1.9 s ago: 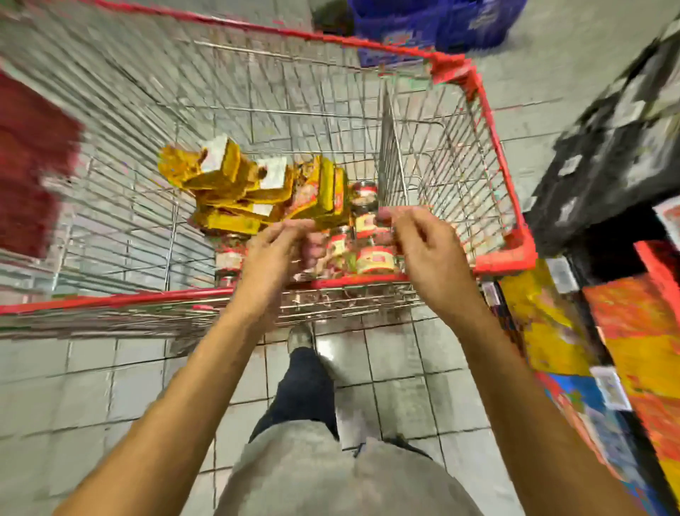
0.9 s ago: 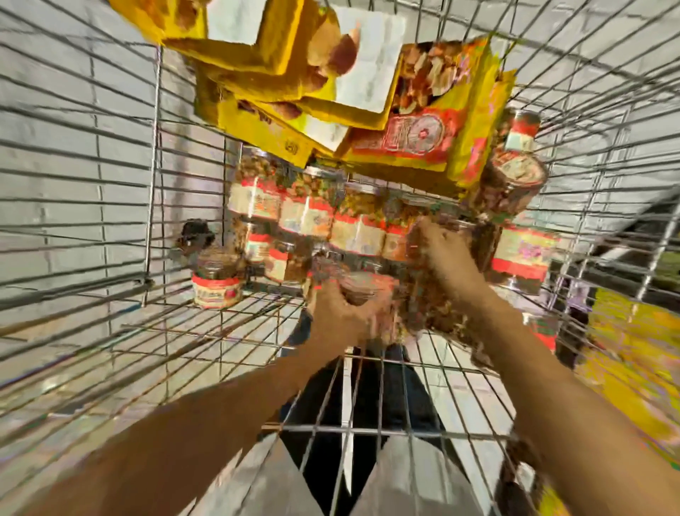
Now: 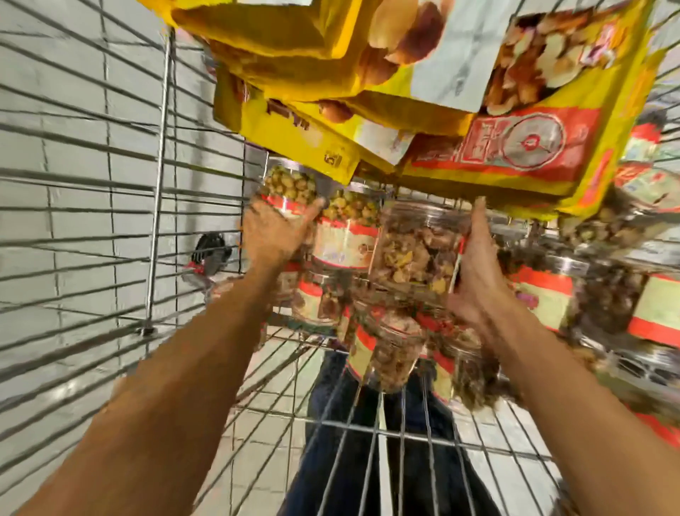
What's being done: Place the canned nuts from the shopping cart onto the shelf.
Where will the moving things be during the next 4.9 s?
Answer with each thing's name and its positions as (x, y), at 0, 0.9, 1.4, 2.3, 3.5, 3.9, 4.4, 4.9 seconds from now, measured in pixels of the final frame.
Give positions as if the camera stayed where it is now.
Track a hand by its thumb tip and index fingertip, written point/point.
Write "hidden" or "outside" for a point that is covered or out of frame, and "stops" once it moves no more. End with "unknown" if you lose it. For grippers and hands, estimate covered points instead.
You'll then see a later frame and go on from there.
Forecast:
small clear jar of cashews: (418, 250) outside hidden hidden hidden hidden hidden hidden

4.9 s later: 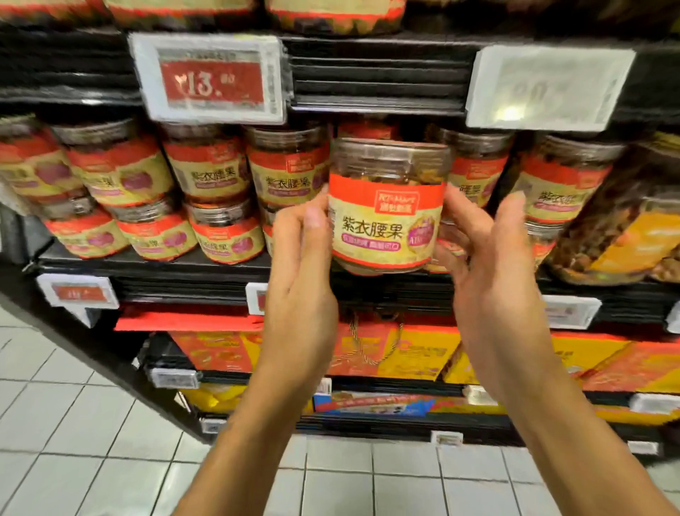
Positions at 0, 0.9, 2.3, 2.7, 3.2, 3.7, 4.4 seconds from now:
small clear jar of cashews: (387, 205) (379, 172) hidden hidden hidden hidden hidden
left hand: (318, 201)/(348, 190) (343, 217)/(351, 188) unknown
right hand: (502, 201)/(423, 179) (442, 197)/(403, 192) unknown

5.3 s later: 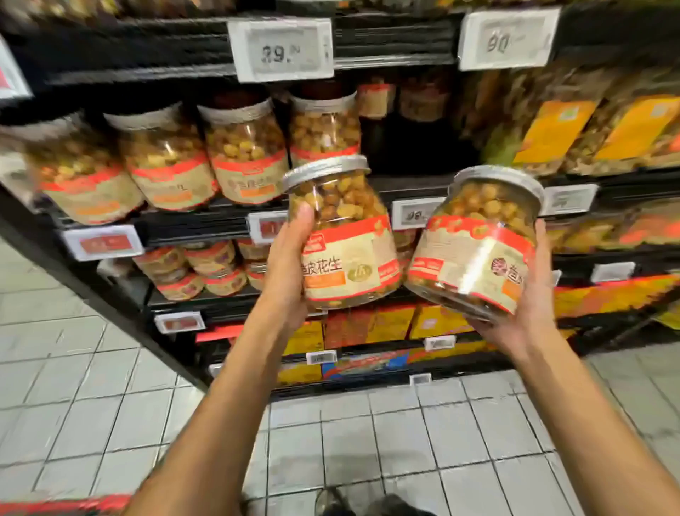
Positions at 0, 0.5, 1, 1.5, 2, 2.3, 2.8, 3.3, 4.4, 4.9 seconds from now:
large jar of coated peanuts: (342, 232) (423, 137) (453, 125) (453, 125) (453, 125) (453, 125) (453, 125) (453, 125) hidden hidden
large jar of coated peanuts: (475, 245) (511, 215) (546, 185) (515, 150) (508, 144) (503, 139) (483, 122) (487, 118) hidden hidden
left hand: (320, 205)/(337, 211) (427, 130)/(390, 129) (421, 137)/(380, 121) (528, 165)/(453, 139) (490, 164)/(432, 138) (474, 192)/(459, 171) (468, 174)/(449, 154) (383, 217)/(385, 203) outside outside

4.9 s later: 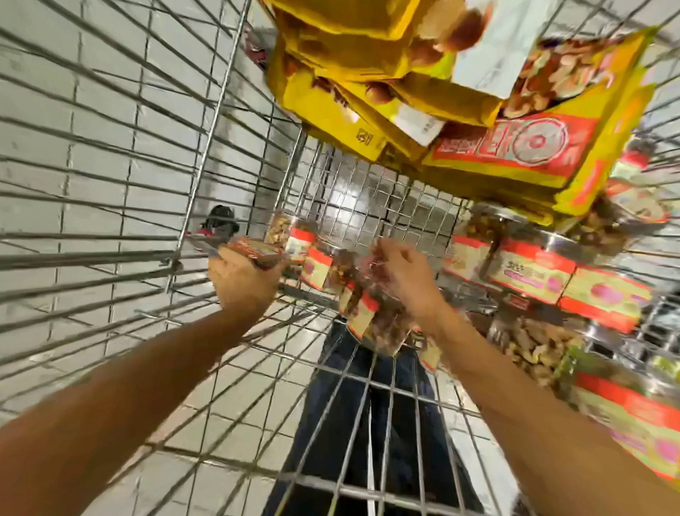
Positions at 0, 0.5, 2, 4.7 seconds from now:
small clear jar of cashews: (255, 259) (349, 248) (381, 91) hidden
small clear jar of cashews: hidden (414, 248) outside hidden
left hand: (290, 260)/(227, 254) (362, 198)/(385, 233) outside/(477, 1) unknown
right hand: (381, 237)/(366, 259) (456, 181)/(399, 210) outside unknown

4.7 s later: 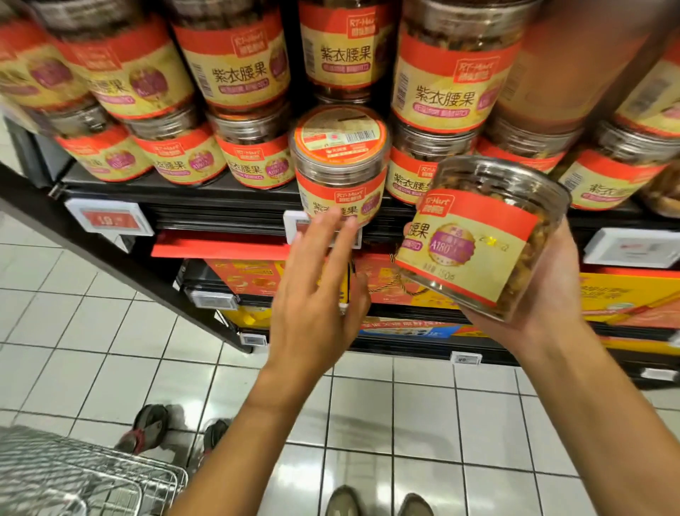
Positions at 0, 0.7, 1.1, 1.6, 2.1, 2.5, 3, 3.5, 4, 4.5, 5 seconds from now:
small clear jar of cashews: hidden (417, 244) (363, 245) (304, 122) (339, 68) (324, 55) (321, 45) (321, 45) hidden hidden hidden

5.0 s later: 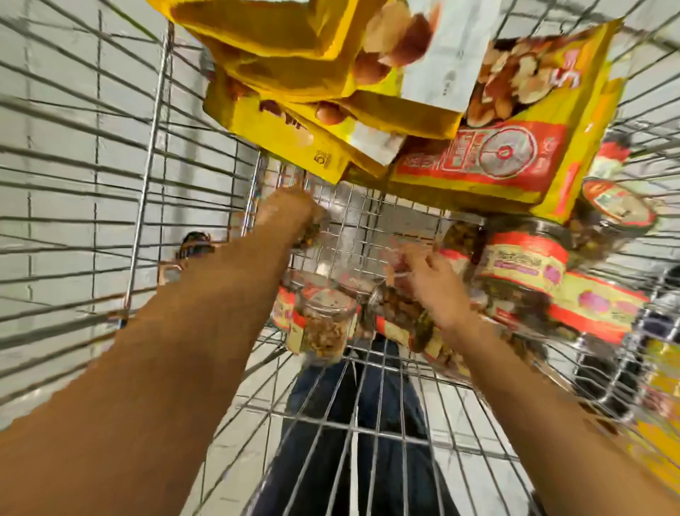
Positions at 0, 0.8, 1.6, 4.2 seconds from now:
small clear jar of cashews: (262, 277) (258, 283) (265, 224) hidden
small clear jar of cashews: hidden (392, 244) (408, 195) outside
left hand: (316, 215)/(301, 213) (260, 293)/(237, 283) (261, 196)/(271, 213) unknown
right hand: (410, 251)/(389, 269) (446, 199)/(378, 222) (490, 125)/(390, 163) unknown

